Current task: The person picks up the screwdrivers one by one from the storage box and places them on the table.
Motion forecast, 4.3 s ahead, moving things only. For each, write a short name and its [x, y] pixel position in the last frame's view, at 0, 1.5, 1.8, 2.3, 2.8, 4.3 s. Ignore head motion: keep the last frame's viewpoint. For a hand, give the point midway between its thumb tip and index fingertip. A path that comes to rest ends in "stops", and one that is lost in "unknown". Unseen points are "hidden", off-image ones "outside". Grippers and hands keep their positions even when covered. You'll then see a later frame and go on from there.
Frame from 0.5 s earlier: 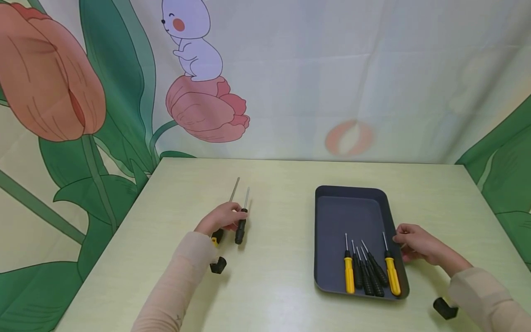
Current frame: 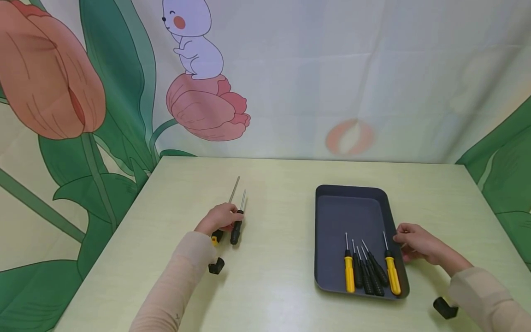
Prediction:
left hand: [238, 212] [234, 218] [234, 218] [234, 215] [233, 209] [256, 212]

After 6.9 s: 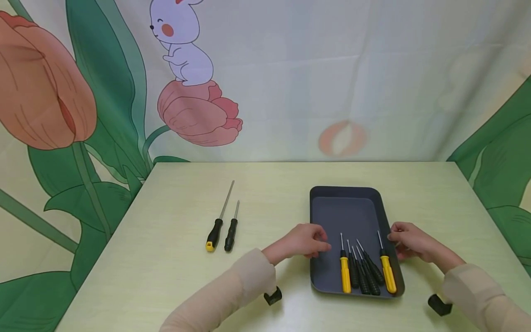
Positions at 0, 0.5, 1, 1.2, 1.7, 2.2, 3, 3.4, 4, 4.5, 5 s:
yellow-handled screwdriver: [344, 264] [344, 264] [344, 264] [344, 264] [344, 264] [345, 264] [342, 263] [342, 263] [344, 259] [343, 251] [343, 245]
left hand: [315, 237] [325, 242] [328, 248] [327, 250] [327, 252] [329, 254] [330, 253] [329, 253] [331, 248] [329, 241] [329, 235]

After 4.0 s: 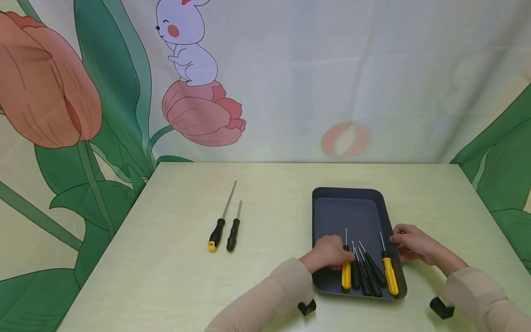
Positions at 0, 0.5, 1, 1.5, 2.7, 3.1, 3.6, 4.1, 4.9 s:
yellow-handled screwdriver: [346, 260] [345, 253] [345, 246] [342, 240] [321, 226] [312, 222] [301, 221] [289, 219] [271, 221]
left hand: [333, 249] [331, 242] [332, 236] [329, 231] [311, 217] [303, 214] [294, 213] [283, 211] [267, 213]

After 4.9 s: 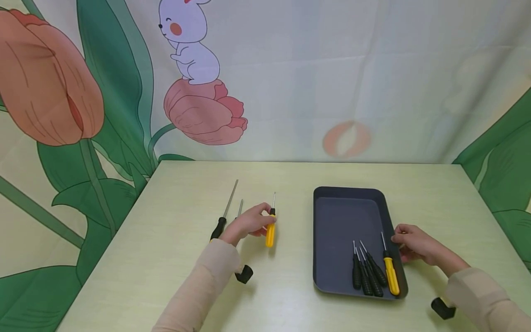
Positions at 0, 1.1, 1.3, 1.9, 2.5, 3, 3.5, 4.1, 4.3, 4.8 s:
yellow-handled screwdriver: [272, 220] [255, 226] [253, 227] stops
left hand: [268, 213] [252, 217] [251, 218] [247, 218] [246, 220] [246, 220] [246, 220] [245, 216] [246, 215] [249, 214]

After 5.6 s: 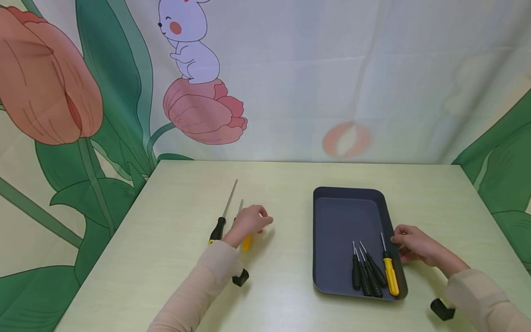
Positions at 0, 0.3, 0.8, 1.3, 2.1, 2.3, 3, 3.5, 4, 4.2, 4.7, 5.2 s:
left hand: [263, 214] [268, 215] [277, 216] [288, 219] [301, 226] [305, 228] [321, 236] [327, 244] [332, 249] [334, 250] [336, 252] [338, 253]

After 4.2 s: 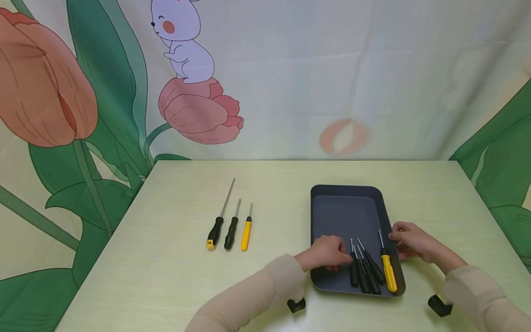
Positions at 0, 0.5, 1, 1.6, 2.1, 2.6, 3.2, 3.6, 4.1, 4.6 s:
short black-handled screwdriver: [353, 264] [353, 264] [353, 264] [351, 263] [349, 264] [349, 263] [348, 256] [346, 253] [341, 246] [333, 239]
left hand: [332, 248] [334, 250] [336, 251] [335, 250] [335, 250] [334, 250] [333, 242] [331, 240] [327, 236] [320, 230]

